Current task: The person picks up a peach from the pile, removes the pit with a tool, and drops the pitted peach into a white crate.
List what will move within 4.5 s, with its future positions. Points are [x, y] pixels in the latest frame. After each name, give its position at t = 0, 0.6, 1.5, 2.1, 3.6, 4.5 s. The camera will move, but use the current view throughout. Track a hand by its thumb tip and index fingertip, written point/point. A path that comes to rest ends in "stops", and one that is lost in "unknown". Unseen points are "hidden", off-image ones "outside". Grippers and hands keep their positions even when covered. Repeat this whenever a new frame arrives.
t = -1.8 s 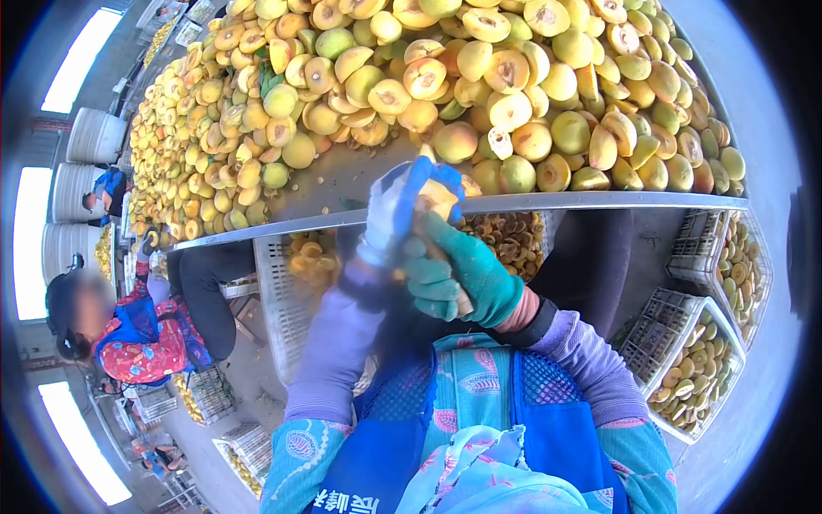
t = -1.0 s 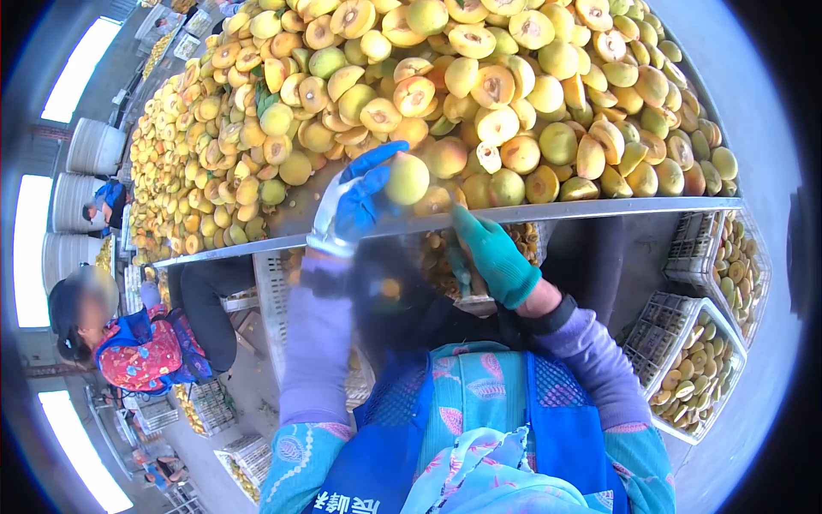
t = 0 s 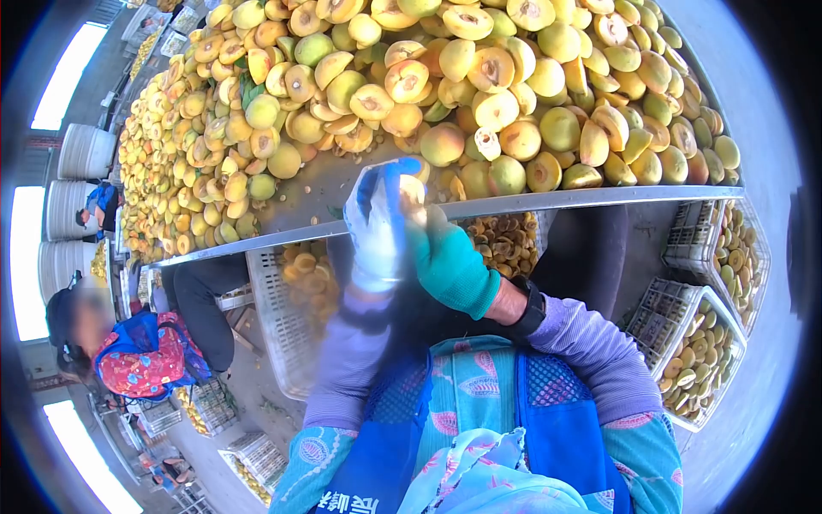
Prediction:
wooden-handled pitting tool: [420, 216] [423, 221] [446, 268] [459, 268] [428, 220] [429, 275]
yellow-green peach half: [410, 194] [420, 198] [450, 188] [455, 204] hidden hidden
pale yellow peach half: hidden hidden hidden hidden [400, 202] [417, 204]
left hand: [394, 170]/[410, 168] [422, 186]/[427, 174] [450, 152]/[465, 168] [465, 173]/[474, 196] [390, 179]/[415, 163] [405, 174]/[435, 181]
right hand: [407, 228]/[424, 228] [415, 217]/[410, 246] [437, 198]/[426, 237] [439, 210]/[428, 247] [416, 232]/[436, 223] [415, 229]/[409, 270]

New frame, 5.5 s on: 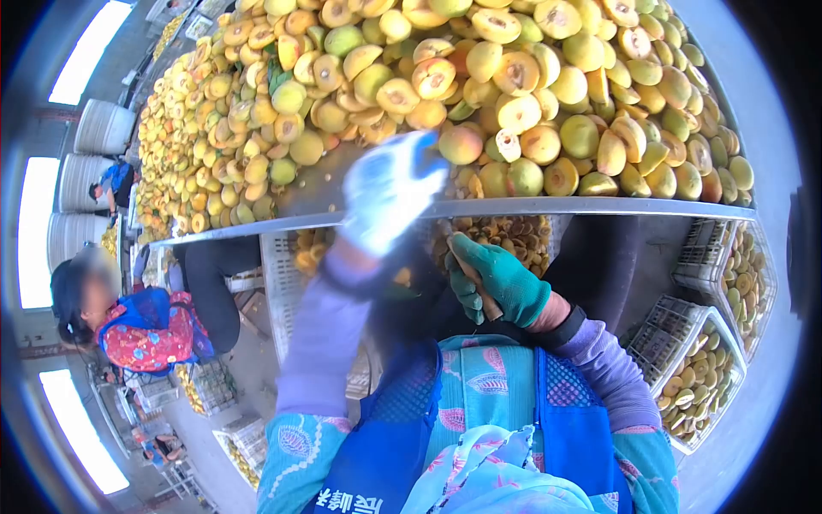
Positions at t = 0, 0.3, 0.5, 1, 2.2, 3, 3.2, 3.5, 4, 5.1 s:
wooden-handled pitting tool: [474, 279] [500, 220] [460, 209] [442, 219] [464, 276] [447, 213] [443, 217] [437, 224] [446, 267] [477, 195]
red-blushed peach half: [460, 143] [448, 147] [419, 190] [434, 193] hidden hidden hidden hidden hidden hidden
yellow peach half: hidden hidden [435, 133] [435, 133] [435, 133] [420, 200] [421, 203] [426, 207] [442, 206] hidden
orange-yellow peach half: [425, 113] [425, 113] [425, 113] [425, 113] [425, 113] [425, 113] [425, 113] [425, 113] [425, 113] [427, 140]
left hand: [432, 170]/[418, 141] [452, 139]/[463, 138] [421, 173]/[434, 158] [439, 196]/[427, 158] [324, 201]/[309, 193] [437, 192]/[433, 168] [400, 170]/[437, 170] [434, 195]/[437, 175] [446, 178]/[457, 186] [425, 136]/[427, 131]
right hand: [460, 237]/[451, 269] [494, 218]/[482, 236] [451, 221]/[464, 214] [430, 233]/[445, 228] [447, 236]/[441, 274] [436, 222]/[455, 221] [431, 230]/[451, 225] [427, 238]/[446, 234] [438, 227]/[429, 263] [463, 214]/[470, 211]

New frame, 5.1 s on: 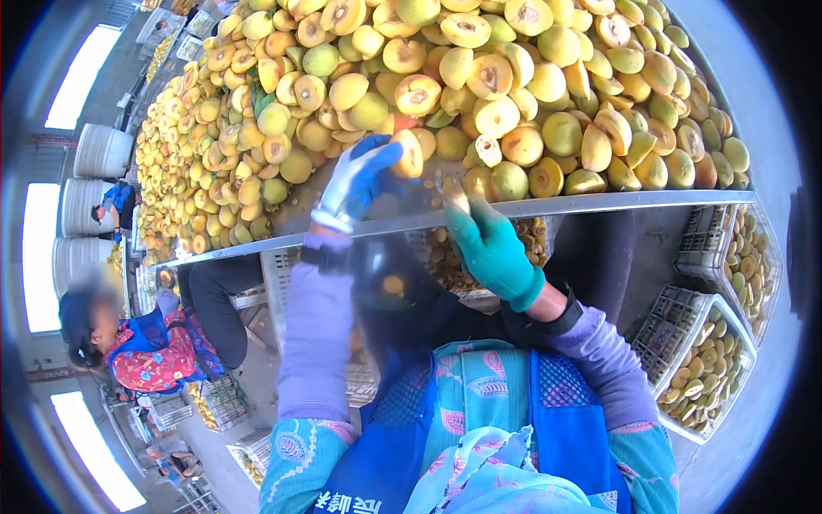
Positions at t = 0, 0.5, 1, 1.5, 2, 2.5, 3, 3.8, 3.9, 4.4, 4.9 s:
wooden-handled pitting tool: [457, 204] [430, 212] [433, 270] [444, 283] [460, 296] [410, 225] [415, 231] [437, 269] [437, 272] [402, 275] [473, 243]
orange-yellow peach half: [406, 153] [413, 192] [425, 199] [435, 216] hidden hidden hidden hidden hidden hidden hidden
golden peach half: hidden [338, 197] [338, 197] [338, 197] [338, 197] [360, 215] [395, 215] [394, 219] [394, 223] [339, 236] hidden
left hand: [401, 149]/[406, 144] [414, 196]/[407, 158] [410, 177]/[429, 172] [422, 178]/[452, 190] [326, 241]/[322, 226] [345, 179]/[390, 175] [428, 216]/[420, 186] [411, 182]/[439, 189] [408, 184]/[437, 190] [339, 197]/[388, 193] [438, 148]/[409, 150]
right hand: [444, 225]/[452, 221] [419, 223]/[438, 219] [420, 226]/[413, 255] [427, 236]/[425, 274] [440, 261]/[437, 298] [400, 238]/[419, 239] [405, 239]/[413, 236] [431, 220]/[420, 258] [430, 225]/[416, 264] [402, 229]/[401, 275] [469, 211]/[455, 238]

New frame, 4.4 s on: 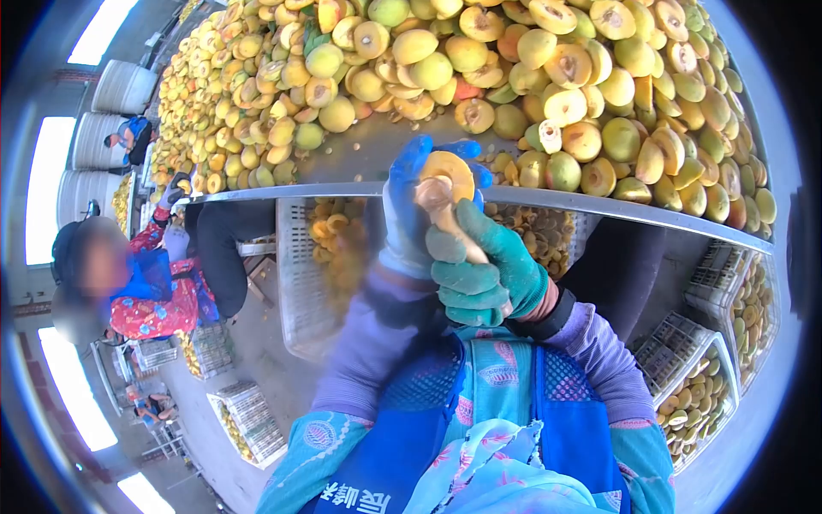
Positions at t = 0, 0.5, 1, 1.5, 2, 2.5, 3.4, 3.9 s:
wooden-handled pitting tool: [465, 244] [533, 225] [467, 204] [471, 201] [483, 196] [488, 230] [484, 228] [519, 210]
yellow peach half with reddish center: [474, 116] [481, 110] [450, 173] [467, 175] [487, 164] [479, 169] [397, 183] hidden
smooth yellow peach half: [465, 54] [465, 54] [465, 54] [465, 54] [465, 54] [465, 54] [465, 54] [429, 47]
left hand: [406, 147]/[454, 155] [496, 123]/[465, 119] [432, 140]/[461, 139] [470, 165]/[471, 141] [492, 157]/[503, 129] [480, 127]/[505, 166] [413, 164]/[420, 153] [438, 55]/[441, 32]
right hand: [471, 194]/[466, 244] [537, 192]/[514, 217] [459, 215]/[477, 214] [461, 210]/[471, 208] [479, 193]/[462, 210] [488, 181]/[474, 218] [485, 192]/[478, 247] [525, 189]/[496, 214]

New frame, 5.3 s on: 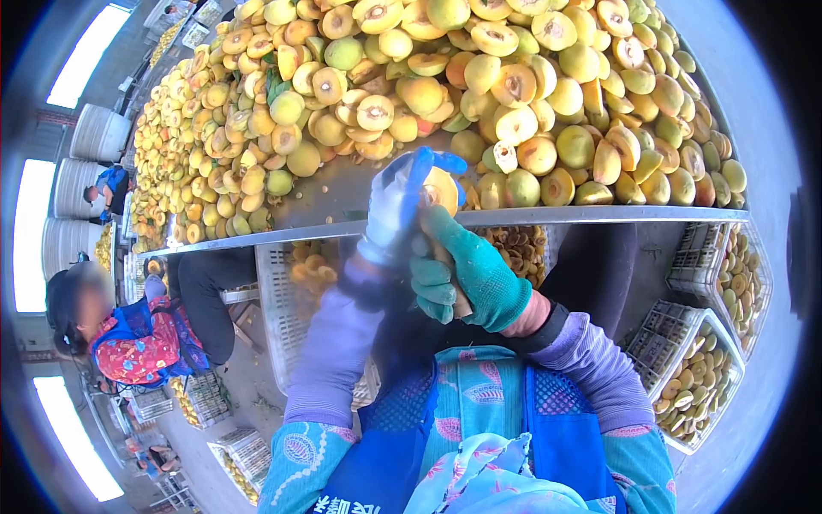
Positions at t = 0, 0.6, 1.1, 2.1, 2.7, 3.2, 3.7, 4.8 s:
wooden-handled pitting tool: [443, 261] [444, 270] [468, 285] [440, 218] [438, 233] [468, 267] [468, 279] [441, 224]
yellow peach half: hidden hidden [437, 165] [421, 204] [432, 208] [465, 209] hidden hidden
small yellow peach half: [402, 126] [402, 126] [402, 126] [402, 126] [402, 126] [402, 126] [402, 126] [419, 205]
left hand: [428, 156]/[450, 165] [424, 166]/[444, 169] [318, 241]/[313, 230] [399, 172]/[432, 170] [434, 191]/[436, 171] [481, 182]/[484, 195] [303, 208]/[296, 213] [428, 195]/[423, 183]
right hand: [437, 205]/[422, 248] [432, 219]/[426, 259] [451, 254]/[449, 293] [436, 230]/[451, 226] [432, 235]/[428, 255] [467, 223]/[449, 261] [454, 249]/[451, 288] [432, 233]/[442, 233]

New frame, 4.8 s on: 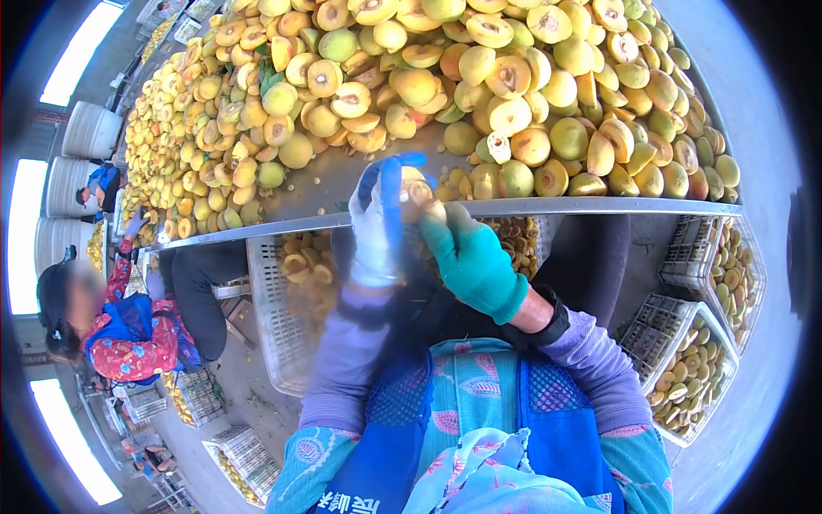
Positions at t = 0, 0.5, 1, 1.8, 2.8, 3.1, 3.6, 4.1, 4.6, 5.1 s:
wooden-handled pitting tool: [435, 213] [433, 214] [434, 213] [444, 254] [458, 253] [420, 198] [413, 222] [420, 280] [450, 208] [424, 221]
small yellow peach half: [414, 194] [422, 190] [428, 188] [450, 185] hidden hidden hidden hidden hidden hidden
orange-yellow peach half: [366, 137] [366, 137] [366, 137] [366, 137] [371, 155] [372, 161] [406, 198] [309, 253] hidden hidden
yellow peach half: hidden hidden hidden hidden hidden hidden hidden [390, 183] [402, 179] [414, 198]
left hand: [423, 184]/[417, 172] [423, 185]/[412, 164] [426, 186]/[422, 160] [449, 148]/[460, 174] [377, 114]/[347, 122] [370, 157]/[366, 142] [383, 172]/[412, 178] [298, 223]/[321, 227] [410, 181]/[399, 163] [418, 189]/[415, 170]
right hand: [427, 222]/[436, 222] [423, 220]/[424, 231] [427, 215]/[415, 233] [443, 199]/[420, 231] [448, 208]/[438, 246] [412, 204]/[421, 210] [405, 228]/[410, 233] [408, 242]/[408, 284] [440, 223]/[443, 223] [415, 232]/[427, 231]

